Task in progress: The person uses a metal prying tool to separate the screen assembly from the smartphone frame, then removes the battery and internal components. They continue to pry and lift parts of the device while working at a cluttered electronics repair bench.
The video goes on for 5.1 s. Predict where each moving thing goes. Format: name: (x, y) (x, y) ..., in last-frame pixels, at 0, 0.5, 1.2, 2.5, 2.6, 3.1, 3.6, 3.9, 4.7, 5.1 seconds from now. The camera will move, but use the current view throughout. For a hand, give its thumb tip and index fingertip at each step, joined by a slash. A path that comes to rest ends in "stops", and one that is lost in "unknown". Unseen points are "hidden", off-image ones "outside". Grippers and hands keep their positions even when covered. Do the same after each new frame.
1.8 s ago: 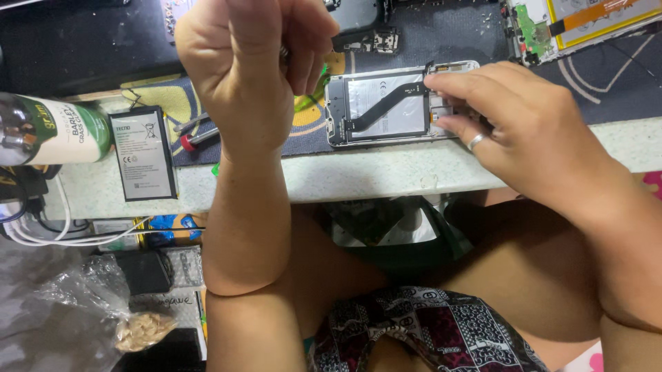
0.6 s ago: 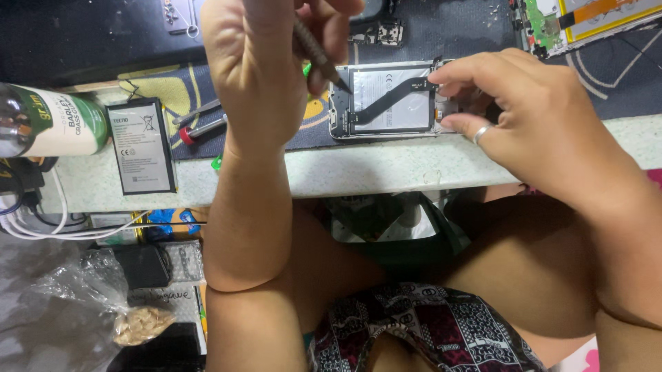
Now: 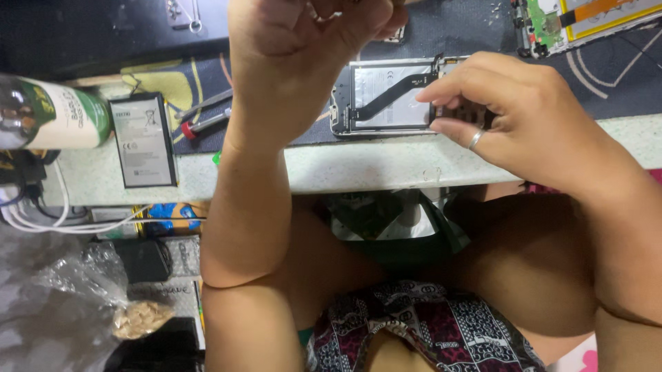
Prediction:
metal craft knife: (311, 102) (299, 152) (312, 165) (356, 194) (356, 194) (361, 224) (355, 190) (363, 175) (418, 229) (420, 229)
left hand: (376, 15)/(369, 5) (360, 133)/(351, 128) (363, 145)/(358, 137) (370, 161)/(377, 144) (368, 163)/(374, 143) (377, 174)/(383, 156) (386, 154)/(393, 144) (398, 147)/(399, 134) (420, 173)/(425, 173) (430, 180)/(419, 187)

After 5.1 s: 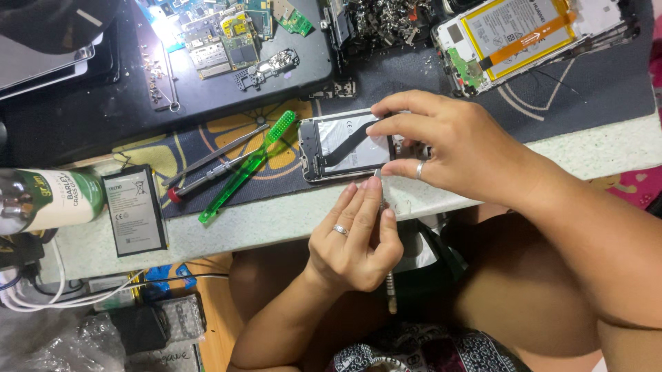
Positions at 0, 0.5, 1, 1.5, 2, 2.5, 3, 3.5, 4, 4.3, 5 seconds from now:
metal craft knife: (388, 253) (379, 252) (385, 252) (382, 241) (250, 242) (220, 150) (229, 142) (222, 162) stops
flat metal prying tool: (217, 153) (217, 153) (217, 153) (217, 153) (217, 153) (217, 153) (213, 160) (208, 171) (284, 179) (302, 192) (318, 159)
left hand: (391, 209)/(382, 216) (377, 213)/(376, 194) (387, 209)/(379, 214) (381, 199)/(370, 210) (250, 203)/(235, 189) (185, 171)/(187, 177) (200, 152)/(199, 157) (219, 151)/(214, 148) (302, 184)/(282, 174) (319, 189)/(301, 183) (331, 162)/(317, 153)
right hand: (390, 171)/(378, 132) (389, 170)/(379, 132) (386, 168)/(372, 125) (386, 157)/(368, 130) (379, 167)/(364, 133) (377, 168)/(362, 134) (378, 170)/(366, 136) stops

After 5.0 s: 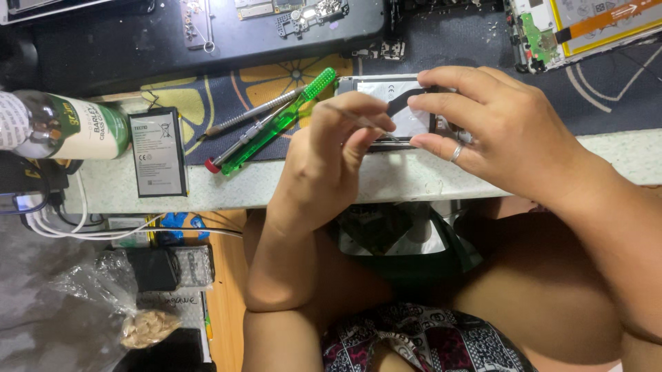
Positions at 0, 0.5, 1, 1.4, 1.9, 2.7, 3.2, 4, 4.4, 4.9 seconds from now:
flat metal prying tool: (362, 120) (359, 187) (370, 167) (436, 215) (435, 220) (315, 144) (327, 136) (381, 211) (356, 195) (381, 211)
left hand: (376, 124)/(364, 111) (373, 163)/(380, 160) (399, 156)/(395, 147) (430, 194)/(434, 189) (436, 201)/(446, 214) (354, 142)/(334, 134) (360, 133)/(341, 127) (382, 195)/(386, 196) (369, 171)/(373, 163) (386, 193)/(386, 190)
right hand: (420, 143)/(418, 104) (442, 137)/(421, 104) (439, 134)/(422, 100) (439, 135)/(424, 102) (436, 137)/(424, 102) (439, 138)/(418, 107) (425, 148)/(417, 107) (423, 144)/(408, 86) (421, 145)/(406, 84) (410, 150)/(405, 77)

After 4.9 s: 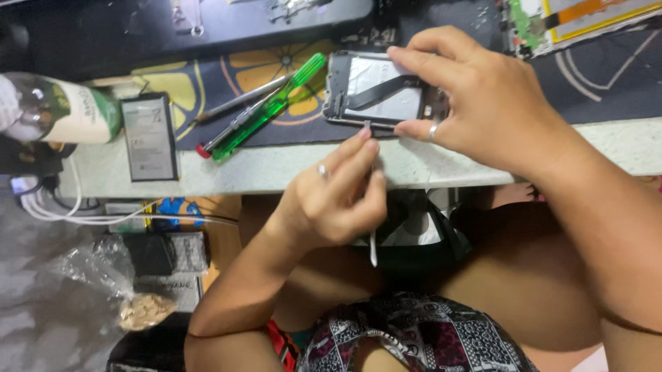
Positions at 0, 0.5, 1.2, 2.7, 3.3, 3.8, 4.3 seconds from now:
opened smartphone with black ribbon cable: (393, 92) (393, 95) (396, 118) (388, 112) (392, 114) (393, 110) (394, 107)
flat metal prying tool: (370, 194) (369, 195) (371, 220) (359, 211) (352, 212) (360, 200) (368, 207)
left hand: (375, 176)/(374, 173) (374, 182)/(366, 190) (375, 213)/(380, 201) (362, 218)/(358, 218) (358, 206)/(356, 216) (372, 204)/(364, 212) (363, 212)/(368, 204)
right hand: (399, 135)/(393, 62) (402, 139)/(394, 69) (405, 154)/(390, 88) (394, 149)/(385, 88) (397, 151)/(389, 85) (393, 148)/(387, 84) (396, 144)/(390, 80)

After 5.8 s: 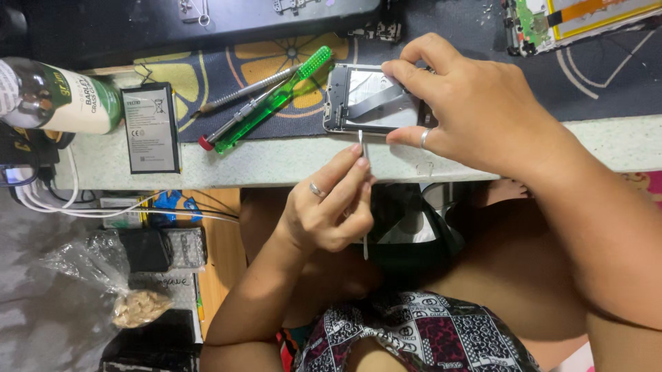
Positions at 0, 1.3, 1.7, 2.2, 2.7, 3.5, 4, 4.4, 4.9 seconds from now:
opened smartphone with black ribbon cable: (391, 101) (406, 97) (404, 90) (408, 92) (401, 93) (397, 94) stops
flat metal prying tool: (364, 194) (387, 190) (387, 190) (387, 190) (392, 191) (355, 192) (375, 201) (380, 198) (364, 186)
left hand: (369, 170)/(357, 192) (364, 280)/(382, 261) (363, 304)/(378, 279) (398, 300)/(413, 264) (404, 244)/(413, 198) (371, 178)/(364, 172) (390, 186)/(384, 188) (396, 184)/(391, 184) (385, 154)/(381, 142)
right hand: (396, 143)/(393, 71) (382, 154)/(354, 130) (383, 148)/(354, 127) (384, 154)/(357, 132) (381, 157)/(356, 134) (425, 130)/(435, 48) (414, 136)/(425, 57) (411, 137)/(423, 59) (410, 137)/(420, 73)

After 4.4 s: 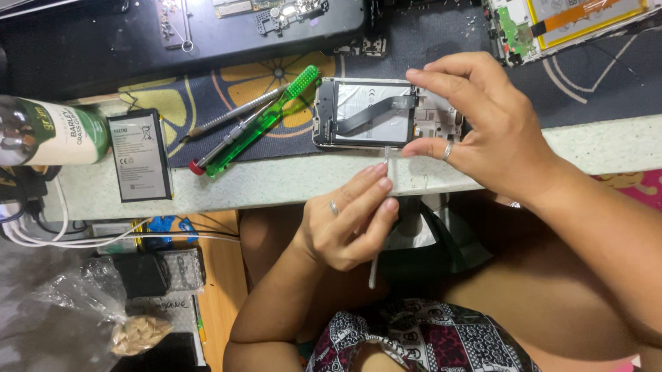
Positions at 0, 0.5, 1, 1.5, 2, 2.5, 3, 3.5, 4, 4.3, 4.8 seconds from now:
flat metal prying tool: (380, 218) (362, 207) (395, 218) (392, 217) (386, 209) (391, 217) stops
left hand: (395, 203)/(389, 203) (382, 172)/(377, 162) (403, 190)/(390, 205) (407, 182)/(395, 193) (398, 185)/(381, 200) (426, 202)/(414, 157) (420, 220)/(404, 152) (421, 223)/(398, 154) (419, 221)/(398, 154) stops
right hand: (408, 152)/(415, 76) (406, 152)/(412, 90) (407, 149)/(411, 93) (409, 151)/(407, 95) (412, 144)/(416, 88) (420, 102)/(427, 91) (438, 113)/(421, 89) (410, 118)/(421, 104) (413, 107)/(420, 98) (412, 117)/(424, 97) (437, 122)/(405, 103)

